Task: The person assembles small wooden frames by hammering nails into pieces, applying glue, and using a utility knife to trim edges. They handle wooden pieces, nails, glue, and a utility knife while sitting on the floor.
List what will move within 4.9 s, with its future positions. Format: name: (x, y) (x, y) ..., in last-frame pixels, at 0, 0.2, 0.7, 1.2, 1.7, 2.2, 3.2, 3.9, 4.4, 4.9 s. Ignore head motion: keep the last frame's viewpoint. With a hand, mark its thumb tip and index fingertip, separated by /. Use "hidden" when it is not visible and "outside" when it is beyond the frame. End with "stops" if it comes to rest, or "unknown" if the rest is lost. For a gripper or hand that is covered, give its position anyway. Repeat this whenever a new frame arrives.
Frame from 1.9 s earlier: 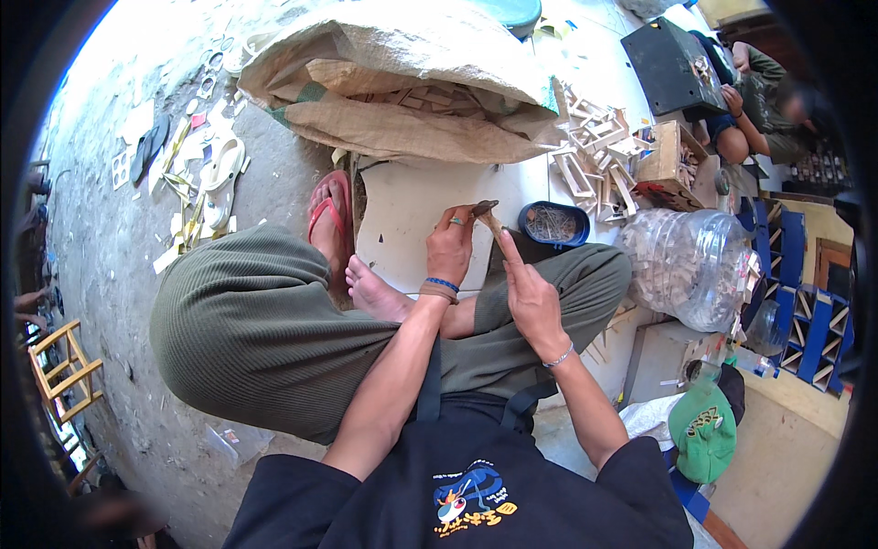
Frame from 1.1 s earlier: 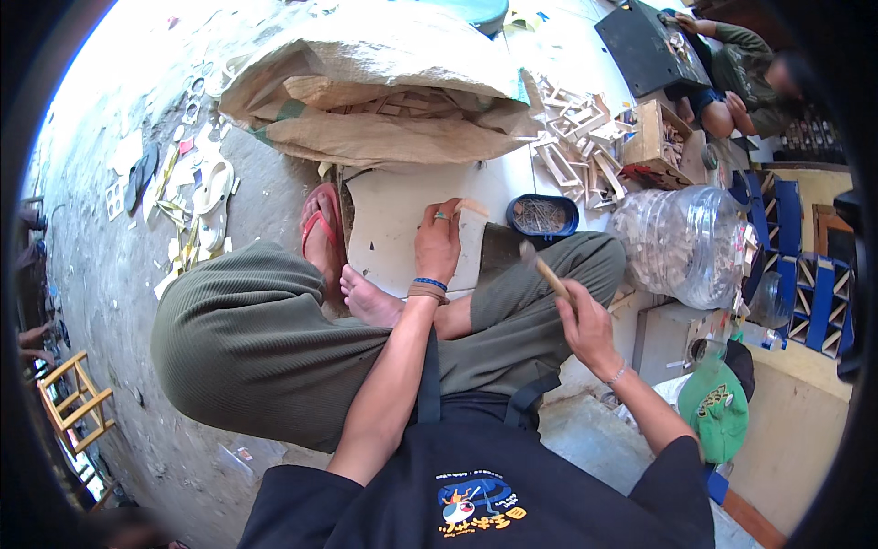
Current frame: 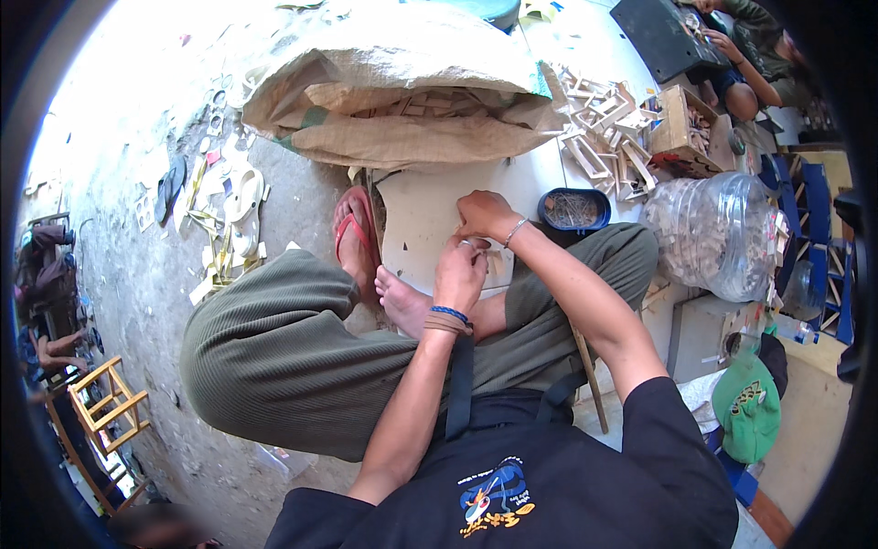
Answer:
small wooden frame: (483, 250) (481, 249) (477, 232) (472, 227) (473, 235) (476, 218) (504, 221) stops
short wooden piece: hidden hidden (490, 215) (499, 216) (512, 236) (514, 229) (515, 221) stops
left hand: (486, 255)/(485, 244) (478, 246)/(475, 238) (476, 237)/(470, 222) (470, 219)/(453, 217) (469, 214)/(448, 219) (494, 222)/(482, 212) (504, 227)/(507, 212) stops
right hand: (460, 233)/(470, 222) (478, 218)/(482, 209) (493, 225)/(497, 210) (503, 220)/(508, 214) (510, 239)/(511, 231) (522, 222)/(516, 221) (525, 217)/(516, 228) (519, 219)/(510, 234) stops

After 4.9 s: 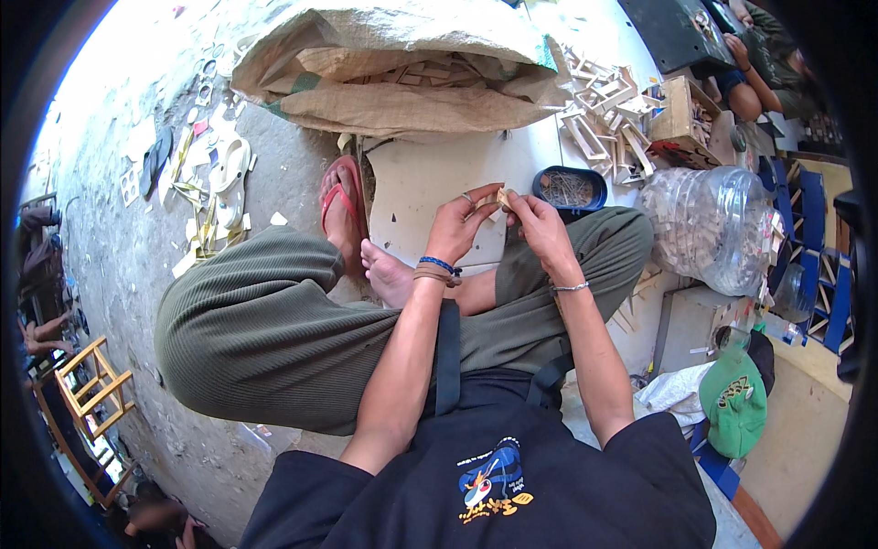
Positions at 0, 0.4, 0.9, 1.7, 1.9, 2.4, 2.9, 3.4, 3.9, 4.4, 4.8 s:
short wooden piece: (503, 198) (502, 197) (500, 198) (493, 207) (499, 217) (505, 216) (512, 214) (513, 214) (514, 211) (513, 211) (507, 208)
right hand: (510, 194)/(505, 214) (508, 193)/(504, 212) (506, 194)/(502, 212) (500, 204)/(501, 225) (506, 207)/(507, 224) (584, 195)/(582, 191) (572, 201)/(574, 195) (573, 199)/(580, 195) (580, 190)/(584, 188) (556, 198)/(553, 191) (514, 202)/(513, 189)

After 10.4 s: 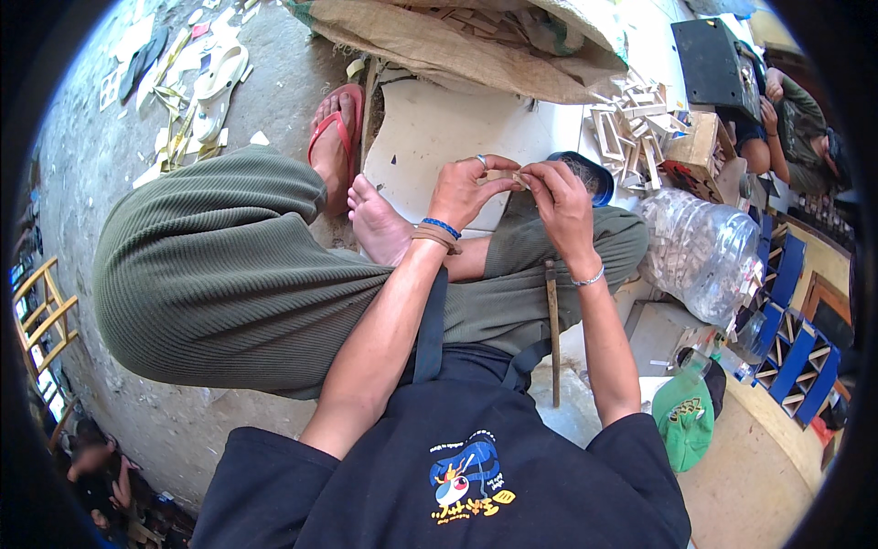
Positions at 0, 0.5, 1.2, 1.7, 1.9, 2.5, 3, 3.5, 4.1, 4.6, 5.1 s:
wooden-handled hammer: (554, 332) (554, 332) (554, 332) (554, 332) (554, 332) (554, 332) (546, 330) (559, 237) (555, 229) (548, 229) (558, 223)
small wooden frame: (517, 180) (516, 179) (503, 173) (497, 174) (497, 174) (502, 178) (510, 182) (510, 182) stops
short wooden piece: (523, 181) (520, 180) (508, 177) (500, 176) (499, 176) (505, 180) (517, 183) stops
left hand: (515, 182)/(513, 167) (515, 182)/(513, 167) (499, 181)/(499, 166) (492, 181)/(491, 161) (494, 183)/(494, 160) (486, 181)/(491, 171) (497, 185)/(502, 174) (501, 185)/(505, 175) stops
right hand: (531, 177)/(531, 170) (529, 182)/(527, 172) (520, 191)/(516, 173) (515, 177)/(507, 171) (516, 178)/(507, 171) (526, 177)/(520, 170) (534, 351)/(555, 344) (560, 284)/(575, 247) (556, 270)/(566, 236) (553, 270)/(562, 237) (556, 265)/(570, 232)

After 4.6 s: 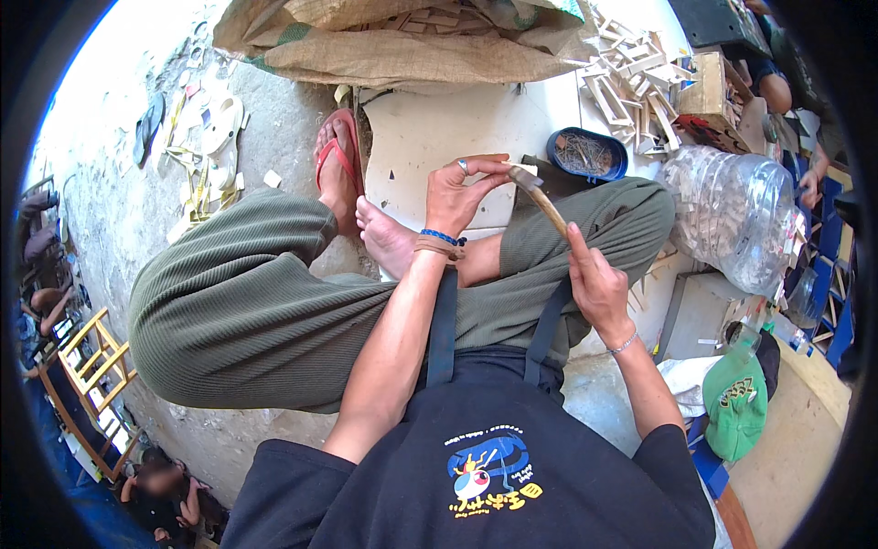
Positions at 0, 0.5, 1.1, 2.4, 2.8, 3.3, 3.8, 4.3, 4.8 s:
wooden-handled hammer: (554, 217) (564, 209) (556, 203) (556, 209) (547, 206) (543, 206) (578, 199) (594, 302) (646, 324)
small wooden frame: (516, 170) (517, 170) (509, 162) (511, 162) (507, 162) (510, 165) (512, 166) (499, 169) (600, 182)
short wooden piece: (525, 169) (524, 171) (516, 160) (518, 160) (515, 158) (525, 164) (519, 163) (499, 132) (614, 171)
left hand: (503, 179)/(505, 167) (507, 179)/(505, 164) (506, 164)/(496, 135) (508, 163)/(496, 139) (508, 165)/(497, 141) (509, 165)/(497, 142) (505, 167)/(495, 144) (490, 145)/(479, 121) (584, 166)/(588, 116)
right hand: (573, 258)/(572, 223) (575, 252)/(580, 216) (564, 247)/(572, 208) (560, 253)/(567, 218) (564, 252)/(567, 214) (564, 253)/(567, 215) (581, 249)/(596, 212) (589, 316)/(603, 302) (654, 234)/(670, 179)

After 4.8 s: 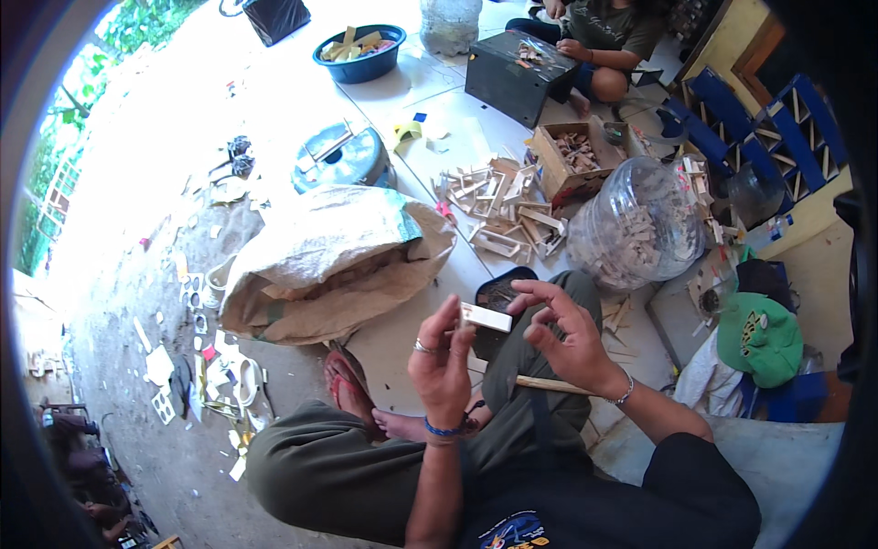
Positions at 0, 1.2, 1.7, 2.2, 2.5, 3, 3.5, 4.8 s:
wooden-handled hammer: (554, 386) (554, 386) (490, 375) (561, 327) (692, 212) hidden hidden hidden
small wooden frame: (481, 329) (494, 298) hidden hidden hidden hidden hidden hidden
short wooden piece: (486, 317) (511, 272) hidden hidden hidden hidden hidden hidden
woven sack of wood pieces: (336, 268) (336, 268) (336, 268) (336, 268) (336, 268) (345, 268) (372, 293) (358, 297)
left hand: (467, 328)/(450, 298) (505, 363)/(478, 309) (369, 486)/(356, 427) (271, 329)/(241, 291) (281, 319)/(256, 274) (311, 296)/(321, 232) (390, 333)/(407, 299) (434, 321)/(435, 309)
right hand: (523, 336)/(520, 292) (507, 276)/(501, 265) (477, 349)/(485, 326) (531, 282)/(538, 256) (638, 189)/(638, 169) (568, 353)/(567, 353) (526, 387)/(536, 381) (422, 222)/(427, 222)

